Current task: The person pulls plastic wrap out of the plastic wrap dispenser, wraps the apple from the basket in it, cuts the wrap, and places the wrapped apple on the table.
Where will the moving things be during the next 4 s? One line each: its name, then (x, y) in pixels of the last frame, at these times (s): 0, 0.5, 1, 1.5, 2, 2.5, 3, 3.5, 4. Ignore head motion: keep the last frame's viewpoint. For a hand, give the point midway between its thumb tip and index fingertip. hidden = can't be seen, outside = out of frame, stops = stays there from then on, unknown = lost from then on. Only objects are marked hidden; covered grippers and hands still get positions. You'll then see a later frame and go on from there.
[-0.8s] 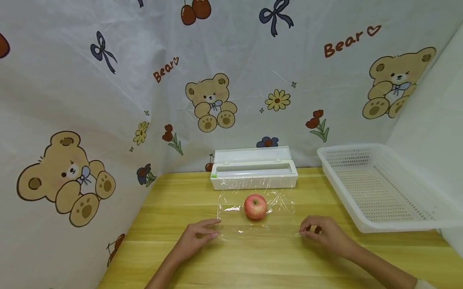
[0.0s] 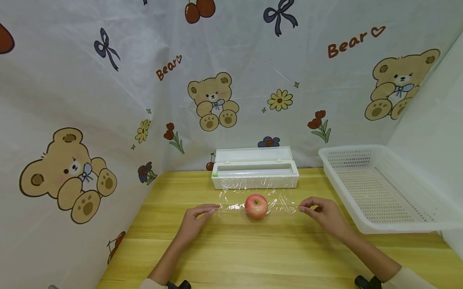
left hand: (218, 210) (221, 203) (221, 199) (222, 197) (222, 202) (222, 204) (220, 203) (218, 201) (209, 186)
right hand: (304, 210) (303, 202) (301, 199) (300, 197) (299, 201) stops

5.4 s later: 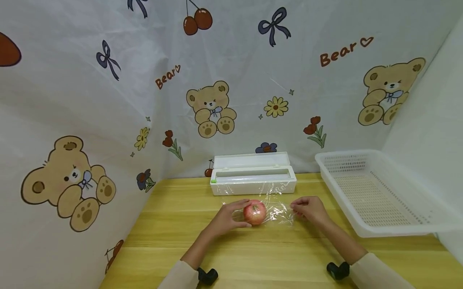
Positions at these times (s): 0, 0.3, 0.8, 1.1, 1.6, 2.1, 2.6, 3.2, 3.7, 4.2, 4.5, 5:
right hand: (295, 207) (298, 206) (295, 190) (282, 193) (270, 201) (265, 205) (262, 211) stops

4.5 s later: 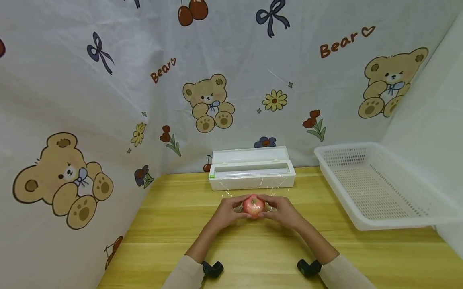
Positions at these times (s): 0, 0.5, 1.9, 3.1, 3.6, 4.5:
left hand: (255, 207) (255, 207) (255, 207) (254, 202) (253, 198) (252, 197)

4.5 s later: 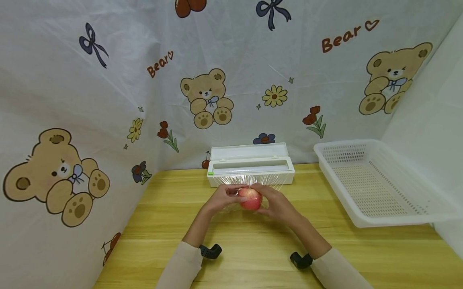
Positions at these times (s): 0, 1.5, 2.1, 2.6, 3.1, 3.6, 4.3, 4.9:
left hand: (250, 194) (248, 195) (255, 204) stops

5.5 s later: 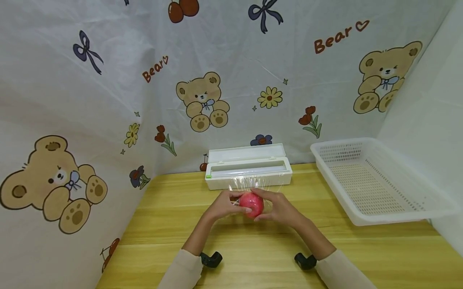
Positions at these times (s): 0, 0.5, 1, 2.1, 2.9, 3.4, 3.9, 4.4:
left hand: (254, 203) (254, 202) (254, 203) (253, 204) (246, 195) (253, 207) (256, 209) (256, 209)

